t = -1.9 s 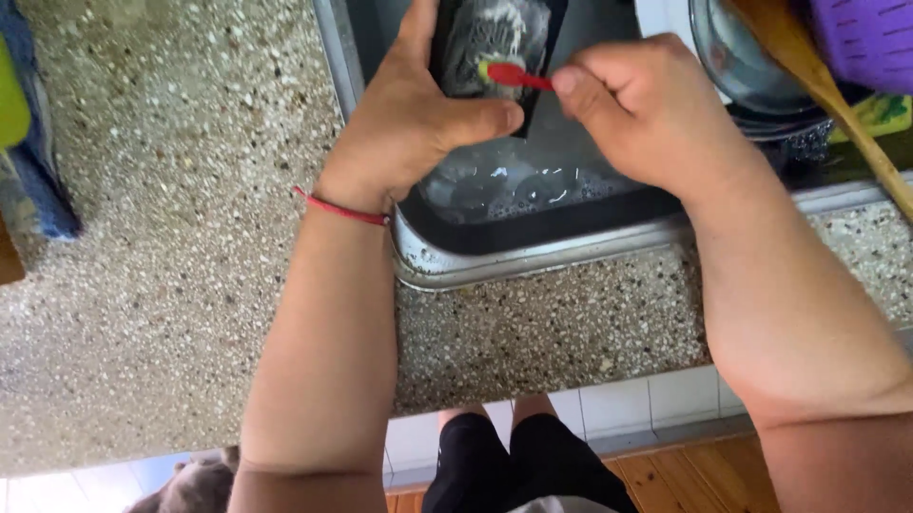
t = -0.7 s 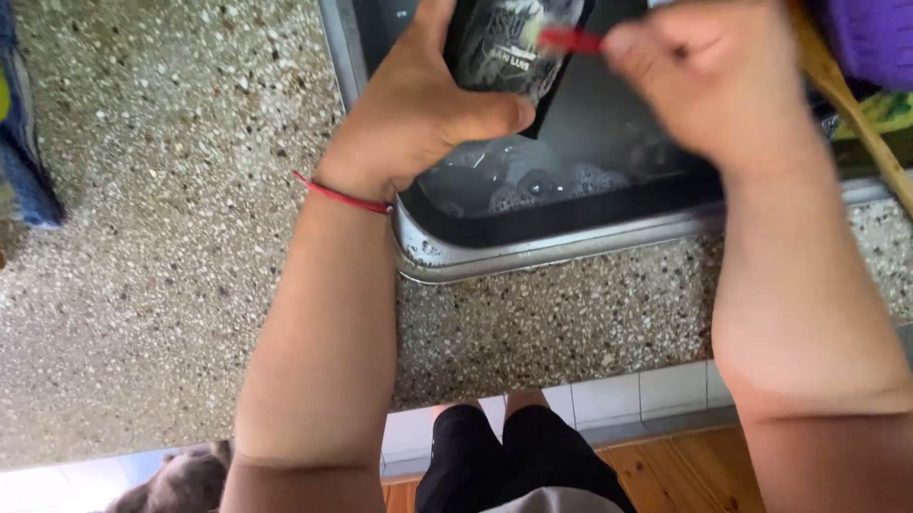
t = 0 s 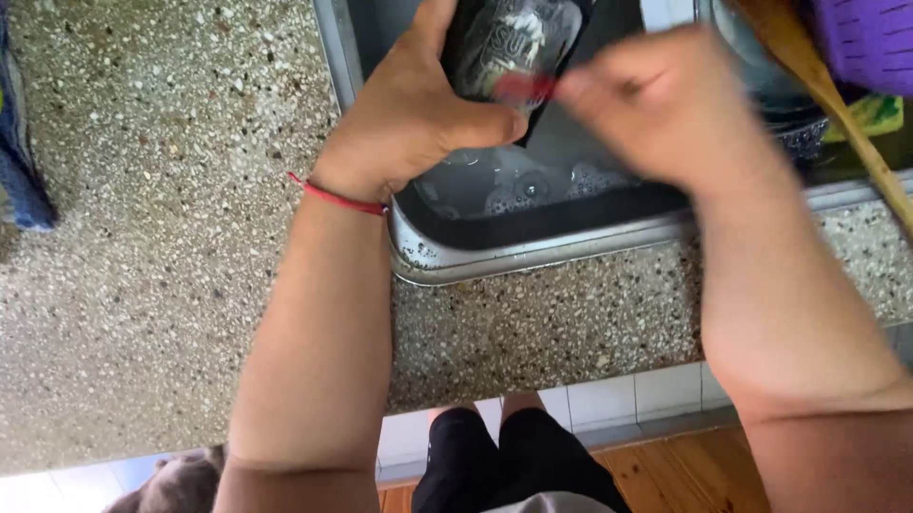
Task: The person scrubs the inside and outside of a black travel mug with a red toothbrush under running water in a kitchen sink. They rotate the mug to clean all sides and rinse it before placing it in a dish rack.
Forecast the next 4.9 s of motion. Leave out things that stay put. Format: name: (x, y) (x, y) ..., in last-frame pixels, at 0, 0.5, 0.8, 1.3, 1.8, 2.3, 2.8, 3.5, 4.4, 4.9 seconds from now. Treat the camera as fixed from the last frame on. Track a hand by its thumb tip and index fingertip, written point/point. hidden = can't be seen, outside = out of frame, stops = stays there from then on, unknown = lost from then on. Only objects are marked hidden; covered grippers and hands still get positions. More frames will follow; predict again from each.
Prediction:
black travel mug: (511, 57) (514, 30) (508, 29) (508, 28) (514, 40) (508, 36) (515, 55) (513, 64) (515, 53) (521, 55)
red and yellow toothbrush: (562, 88) (541, 100) (588, 33) (549, 76) (597, 29) (569, 68) (572, 109) hidden (561, 94) (551, 107)
left hand: (521, 126)/outside (518, 115)/outside (516, 110)/outside (516, 112)/outside (516, 116)/outside (530, 107)/outside (528, 120)/outside (523, 124)/(507, 39) (518, 115)/(500, 18) (516, 126)/(509, 2)
right hand: (563, 79)/(626, 115) (559, 71)/(584, 106) (563, 61)/(599, 103) (564, 58)/(596, 97) (579, 45)/(617, 96) (573, 67)/(617, 109) (574, 84)/(622, 117) (603, 35)/(620, 75) (569, 79)/(612, 112) (571, 87)/(584, 107)

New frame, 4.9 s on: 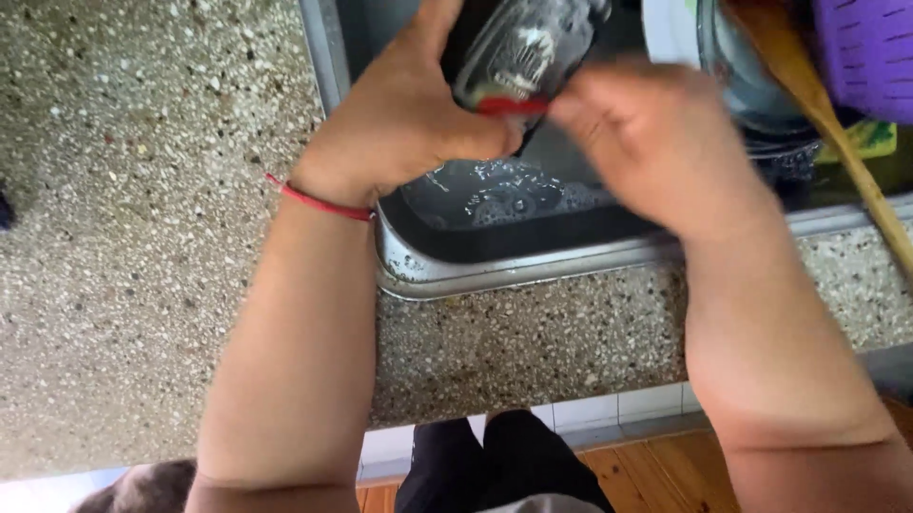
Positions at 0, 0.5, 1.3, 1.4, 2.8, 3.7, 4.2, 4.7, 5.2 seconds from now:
black travel mug: (521, 54) (501, 11) outside outside outside (545, 23) (547, 25) (529, 42) (528, 38)
red and yellow toothbrush: (549, 108) outside outside outside outside (663, 19) (664, 19) (651, 32) (644, 37)
left hand: (512, 130)/outside (516, 67)/outside outside (473, 0)/outside outside (489, 14)/outside (488, 19)/outside (477, 24)/outside (515, 39)/outside
right hand: (571, 89)/(583, 111) outside/(629, 44) (570, 18)/outside (568, 39)/outside outside/(621, 13) (637, 0)/(616, 20) (639, 1)/(621, 25) (600, 32)/(617, 50) (584, 52)/(614, 64)

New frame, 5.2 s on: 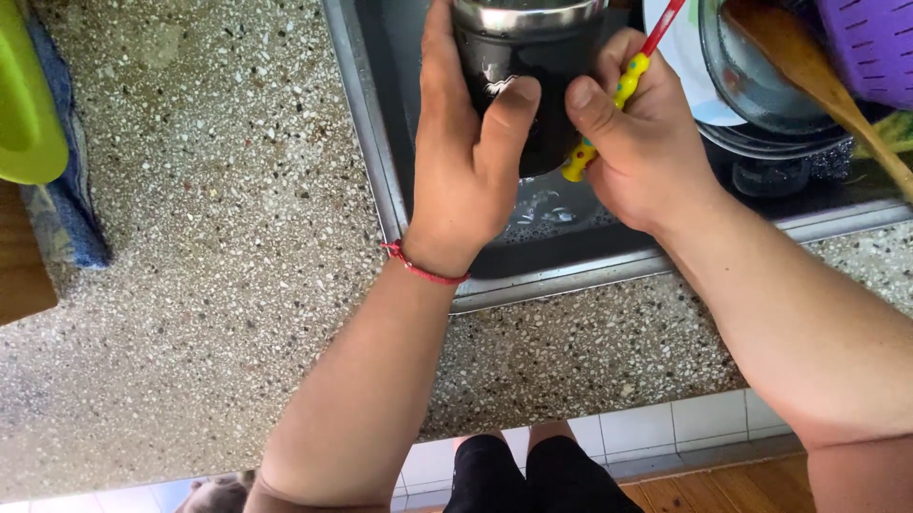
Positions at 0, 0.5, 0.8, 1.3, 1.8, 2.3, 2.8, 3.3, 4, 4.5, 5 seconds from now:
black travel mug: (531, 80) (538, 79) (536, 80) (536, 84) (537, 84) (534, 85) (542, 88) (540, 80) (551, 73) (569, 90) (576, 96)
red and yellow toothbrush: (635, 68) (638, 68) (646, 71) (650, 74) (649, 74) (649, 73) (643, 73) (646, 67) (660, 58) (677, 61) (691, 68)
left hand: (517, 83)/outside (491, 71)/outside (497, 89)/outside (502, 93)/outside (502, 99)/outside (496, 97)/outside (489, 62)/outside (578, 108)/outside (507, 116)/outside (543, 143)/outside (543, 154)/outside
right hand: (580, 87)/(613, 93) (584, 86)/(613, 92) (581, 94)/(622, 93) (578, 101)/(624, 94) (575, 102)/(625, 95) (575, 99)/(625, 96) (583, 89)/(621, 96) (599, 72)/(624, 87) (632, 52)/(618, 66) (655, 63)/(586, 32) (667, 75)/(611, 42)

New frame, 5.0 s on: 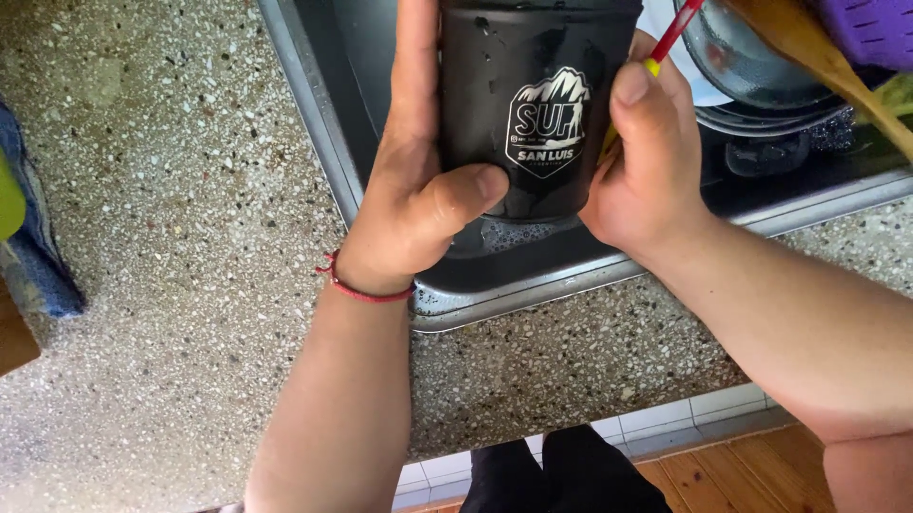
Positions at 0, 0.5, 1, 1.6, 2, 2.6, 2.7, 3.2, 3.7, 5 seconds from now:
black travel mug: (532, 103) (532, 103) (532, 99) (531, 96) (528, 90) (531, 88) (531, 87) (518, 83) (458, 61) (467, 75)
red and yellow toothbrush: (653, 63) (649, 56) (640, 48) (632, 44) (632, 42) (627, 34) (628, 29) (599, 69) (566, 96) (563, 125)
left hand: (501, 171)/outside (509, 169)/outside (515, 171)/outside (520, 170)/outside (514, 165)/outside (527, 167)/outside (531, 167)/outside (547, 164)/outside (490, 136)/outside (453, 174)/outside
right hand: (624, 77)/(567, 37) (627, 68)/(551, 33) (623, 59)/(521, 44) (624, 55)/(531, 31) (620, 52)/(527, 29) (618, 46)/(541, 26) (624, 45)/(541, 16) (602, 55)/(535, 38) (559, 101)/(611, 121) (566, 108)/(636, 138)

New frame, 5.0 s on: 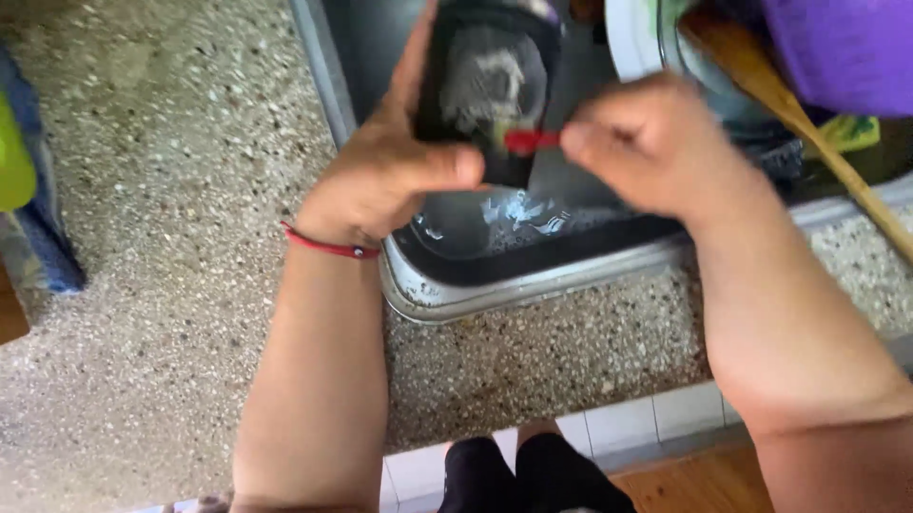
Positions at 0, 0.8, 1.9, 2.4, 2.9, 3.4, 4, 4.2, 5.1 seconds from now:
black travel mug: (489, 88) (499, 84) (498, 98) (494, 76) (502, 19) (494, 37) (581, 74) (588, 79) (592, 73)
red and yellow toothbrush: (565, 140) (545, 127) (574, 93) (553, 110) (610, 39) (605, 49) (685, 57) (697, 49) (689, 28)
left hand: (478, 170)/(453, 9) (519, 182)/(447, 6) (503, 166)/(466, 13) (473, 127)/(460, 12) (481, 38)/outside (420, 14)/outside (526, 66)/(563, 3) (540, 85)/(569, 5) (520, 83)/outside
right hand: (569, 125)/(626, 156) (561, 116)/(616, 155) (579, 92)/(615, 139) (571, 99)/(593, 144) (550, 70)/(585, 62) (538, 93)/(585, 75) (674, 38)/(608, 8) (687, 31)/outside (662, 30)/(578, 29)

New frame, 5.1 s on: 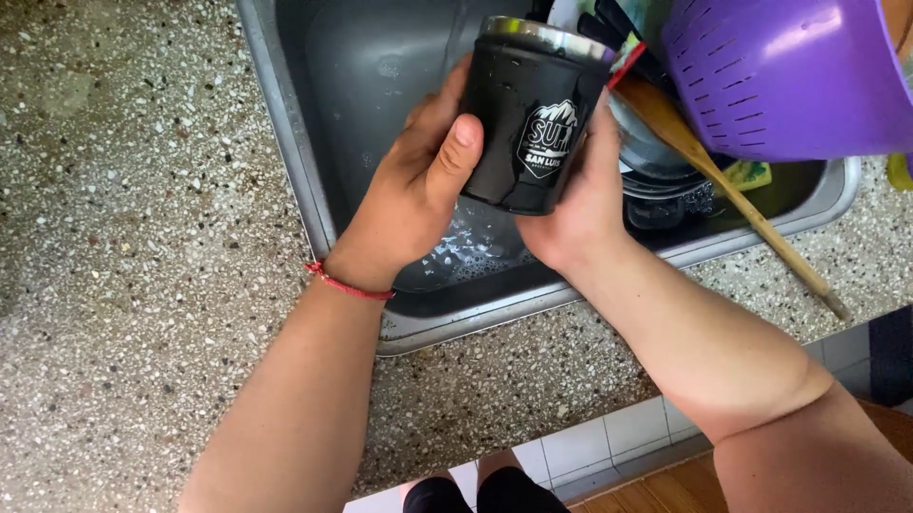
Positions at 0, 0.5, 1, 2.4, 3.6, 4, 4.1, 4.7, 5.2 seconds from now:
black travel mug: (532, 117) (489, 138) (498, 147) (339, 127) (321, 88) (331, 87) (319, 84) (398, 112) (458, 25)
red and yellow toothbrush: (611, 83) (557, 120) (565, 141) (493, 125) outside hidden hidden hidden hidden
left hand: (469, 123)/(491, 51) (436, 136)/(458, 44) (473, 162)/(465, 89) (329, 104)/(301, 26) (307, 54)/outside (322, 54)/outside (313, 53)/outside (392, 73)/(375, 21) (403, 77)/outside
right hand: (589, 83)/(518, 79) (540, 141)/(515, 74) (533, 179)/(537, 107) (488, 100)/(468, 109) outside unknown

